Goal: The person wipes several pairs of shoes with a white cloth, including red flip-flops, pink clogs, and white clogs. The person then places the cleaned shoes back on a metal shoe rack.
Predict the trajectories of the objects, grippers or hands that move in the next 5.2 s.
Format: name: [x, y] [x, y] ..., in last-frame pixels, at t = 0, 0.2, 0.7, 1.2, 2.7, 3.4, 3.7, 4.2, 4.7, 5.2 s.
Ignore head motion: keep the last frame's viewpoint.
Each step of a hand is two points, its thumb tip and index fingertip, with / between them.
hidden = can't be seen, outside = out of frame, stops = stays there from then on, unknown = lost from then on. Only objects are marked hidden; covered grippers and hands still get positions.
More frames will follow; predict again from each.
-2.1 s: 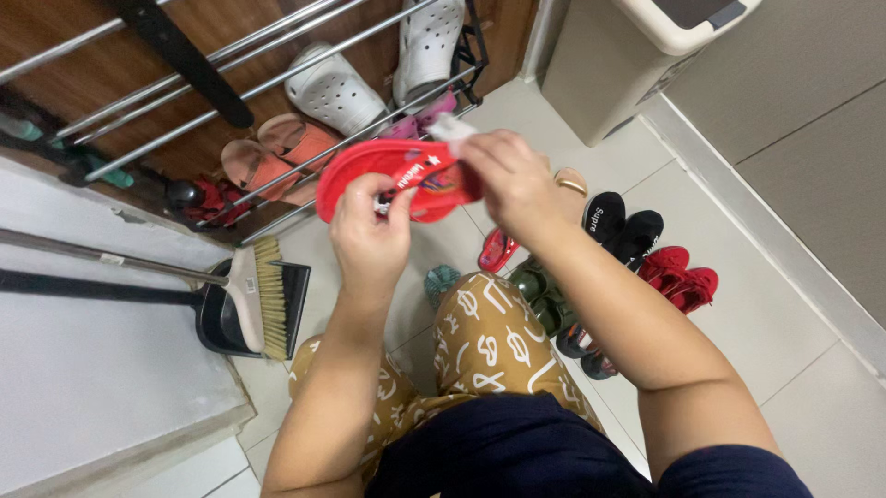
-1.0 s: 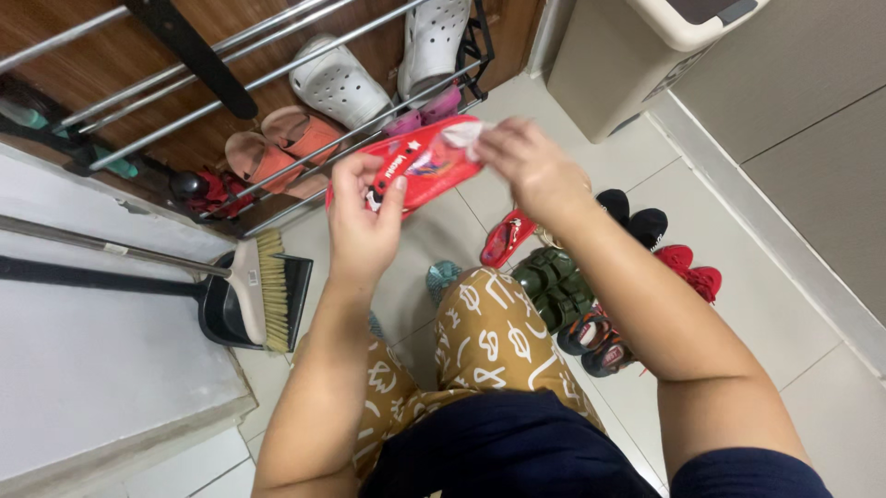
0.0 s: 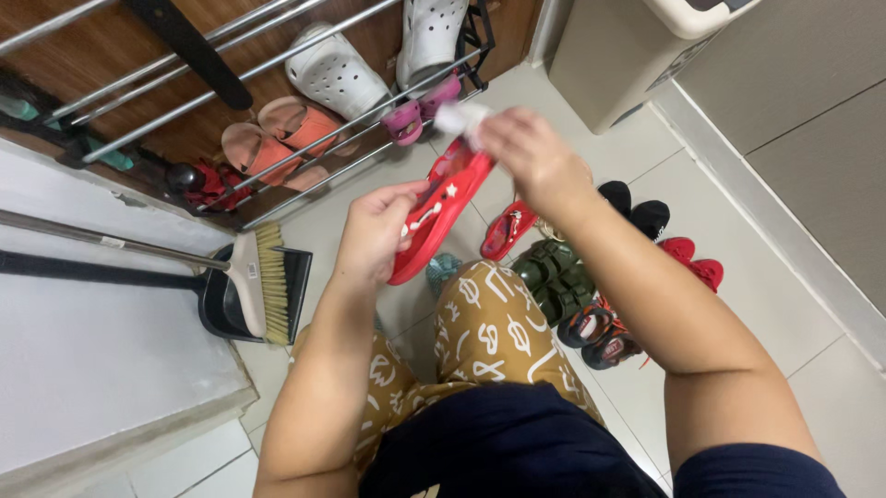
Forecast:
red flip-flop: [443, 205] [439, 194] [415, 170] [385, 196] [417, 129] [426, 175] [422, 193] [436, 179] [371, 192] [370, 192]
white cloth: [462, 122] [475, 95] [467, 155] [470, 161] [480, 144] [422, 101] [431, 200] [461, 214] [438, 147] [449, 187]
left hand: [409, 199]/[424, 192] [407, 194]/[410, 175] [392, 182]/[385, 164] [382, 193]/[374, 177] [426, 174]/[376, 142] [416, 184]/[406, 155] [394, 182]/[389, 165] [435, 211]/[420, 198] [410, 200]/[409, 198] [417, 210]/[415, 205]
right hand: [519, 159]/[480, 133] [516, 149]/[490, 121] [491, 202]/[468, 175] [490, 215]/[476, 181] [474, 161]/[481, 149] [447, 166]/[423, 122] [449, 248]/[429, 221] [442, 211]/[453, 203] [476, 207]/[450, 181] [488, 222]/[458, 196]

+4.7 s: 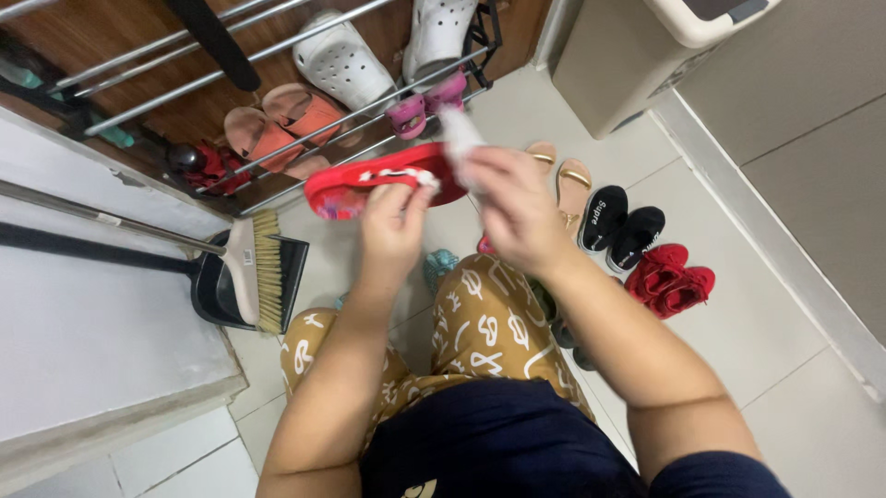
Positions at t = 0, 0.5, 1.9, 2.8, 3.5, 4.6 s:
red flip-flop: [388, 180] [392, 176] [384, 178] [431, 164] [408, 188] [423, 184]
white cloth: [461, 138] [468, 179] [453, 133] [457, 165] [457, 197] [517, 230]
left hand: [427, 191]/[425, 188] [434, 201]/[433, 195] [421, 178]/[416, 187] [418, 180]/[425, 175] [405, 179]/[407, 151] [402, 177]/[404, 151]
right hand: [493, 202]/[470, 173] [503, 218]/[476, 190] [471, 187]/[448, 153] [435, 216]/[446, 187] [485, 239]/[466, 218] [523, 245]/[506, 223]

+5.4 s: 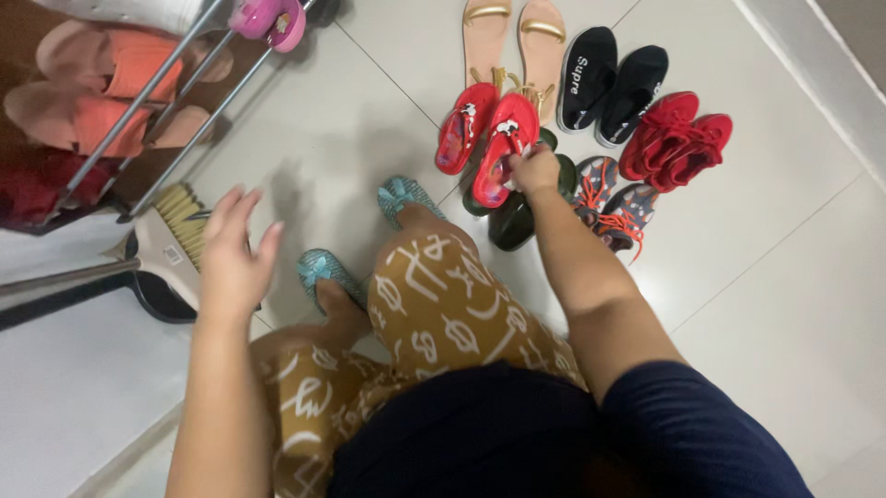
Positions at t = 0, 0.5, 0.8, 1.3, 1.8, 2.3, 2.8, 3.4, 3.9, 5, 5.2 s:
red flip-flop: [505, 149] [492, 133] [486, 130] [448, 136] stops
white cloth: hidden hidden hidden [389, 43] [343, 50] [356, 81] [288, 177] [27, 112] [47, 95] [122, 219] [40, 195]
pink clog: [253, 17] [253, 17] [253, 17] [253, 17] [269, 11] [267, 37] [76, 205] outside outside outside outside
left hand: [277, 226]/[253, 194] [259, 257]/[240, 233] [266, 257]/[247, 232] [267, 264]/[250, 239] [255, 271]/[240, 244] [259, 253]/[242, 233] [197, 213]/[218, 180] [157, 205]/[119, 186] [170, 211]/[154, 206] [113, 234]/[105, 206] [122, 236]/[121, 216]
right hand: [514, 158]/[528, 154] [494, 155]/[508, 154] [492, 144]/[505, 153] [378, 39]/[392, 24] [345, 14]/[329, 16] [348, 52]/[341, 51] [257, 135]/[240, 146] [141, 172]/[68, 144] [166, 165]/[80, 159] [199, 246]/[118, 237] [155, 228]/[47, 226]

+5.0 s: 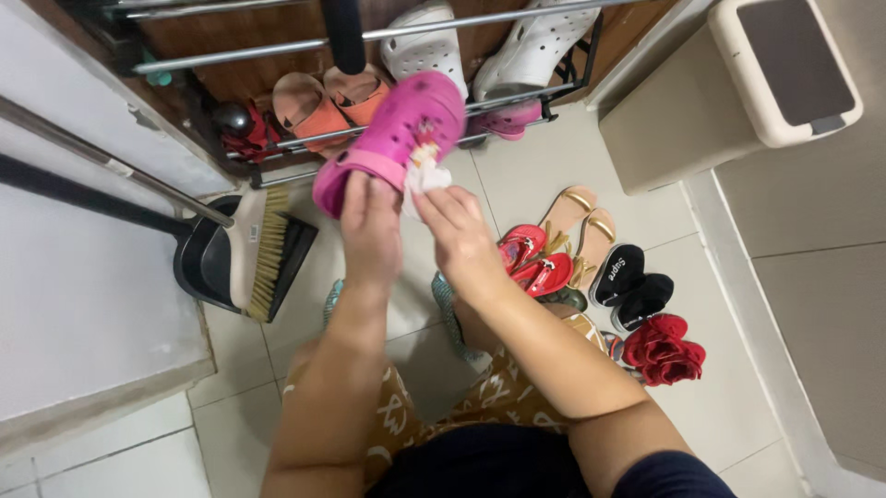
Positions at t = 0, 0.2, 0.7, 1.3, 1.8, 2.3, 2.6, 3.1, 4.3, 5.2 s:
white cloth: [424, 180] [430, 144] [449, 111] [479, 81] [491, 130] [496, 130] [515, 131] [483, 134] [426, 187] [451, 152]
pink clog: [395, 141] [388, 144] [381, 143] [406, 161] [413, 147] [420, 171] [421, 173] [417, 170] [407, 154] [410, 165]
left hand: [375, 183]/[382, 165] [373, 187]/[385, 176] [392, 179]/[378, 148] [405, 184]/[399, 155] [400, 181]/[394, 152] [432, 197]/[424, 166] [425, 193]/[423, 164] [431, 194]/[423, 165] [381, 180]/[384, 161] [412, 190]/[404, 161]
right hand: [440, 222]/[420, 188] [451, 197]/[429, 160] [463, 186]/[441, 145] [472, 162]/[462, 125] [476, 179]/[479, 143] [511, 161]/[491, 124] [557, 111]/[562, 93] [484, 141]/[493, 115] [436, 229]/[412, 201] [463, 195]/[445, 165]

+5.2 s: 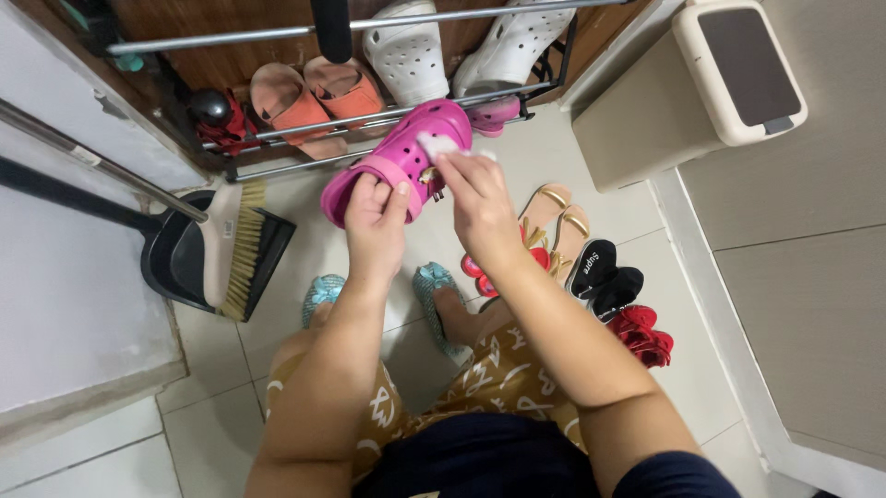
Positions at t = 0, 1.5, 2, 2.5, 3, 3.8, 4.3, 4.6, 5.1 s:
white cloth: [443, 147] [411, 197] [439, 116] [444, 186] [400, 214] [449, 191] [405, 205] [385, 153] [435, 123]
pink clog: [401, 159] [381, 149] [408, 168] [395, 146] [390, 144] [406, 163] [385, 139] [411, 150] [398, 146]
left hand: [401, 185]/[393, 156] [341, 168]/[358, 144] [401, 185]/[392, 155] [348, 167]/[371, 149] [368, 168]/[373, 157] [394, 198]/[395, 181] [391, 200]/[389, 188] [412, 216]/[415, 182] [367, 185]/[363, 154]
right hand: [454, 190]/[438, 159] [418, 222]/[407, 203] [472, 134]/[460, 116] [458, 207]/[443, 184] [427, 227]/[411, 208] [468, 177]/[459, 157] [437, 218]/[418, 195] [430, 185]/[411, 156] [458, 161]/[452, 134]

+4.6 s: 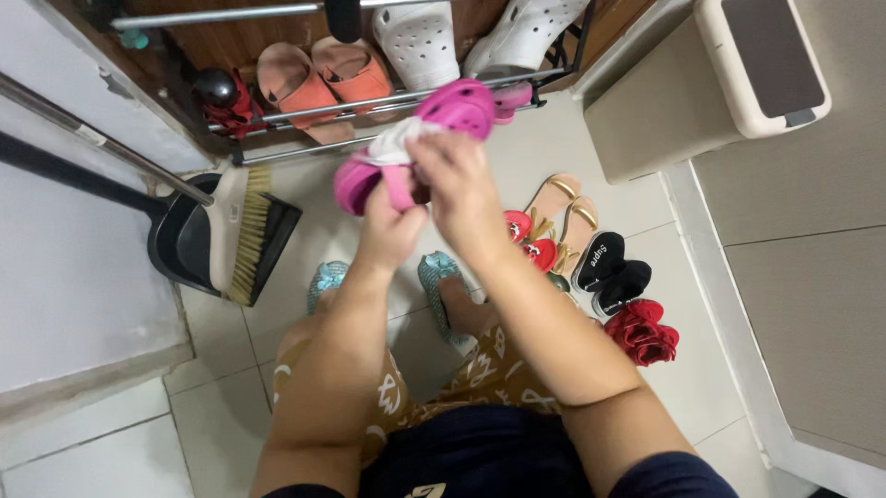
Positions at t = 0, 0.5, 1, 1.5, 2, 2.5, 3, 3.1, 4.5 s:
white cloth: [397, 141] [448, 111] [429, 197] [450, 142] [420, 156] [433, 216] [460, 168] [428, 152] [450, 198]
pink clog: [422, 138] [410, 134] [397, 135] [402, 134] [368, 130] [381, 139] [398, 159] [382, 160] [410, 161]
left hand: [422, 206]/[426, 172] [377, 173]/[373, 141] [379, 187]/[374, 140] [399, 172]/[397, 143] [354, 161]/[360, 140] [350, 164]/[374, 142] [406, 170]/[413, 163] [400, 173]/[408, 165] [374, 171]/[401, 154]
right hand: [441, 175]/[423, 145] [470, 151]/[465, 123] [410, 215]/[425, 175] [462, 148]/[463, 123] [438, 189]/[434, 164] [446, 205]/[438, 190] [465, 178]/[467, 154] [438, 195]/[429, 169] [427, 194]/[443, 180]

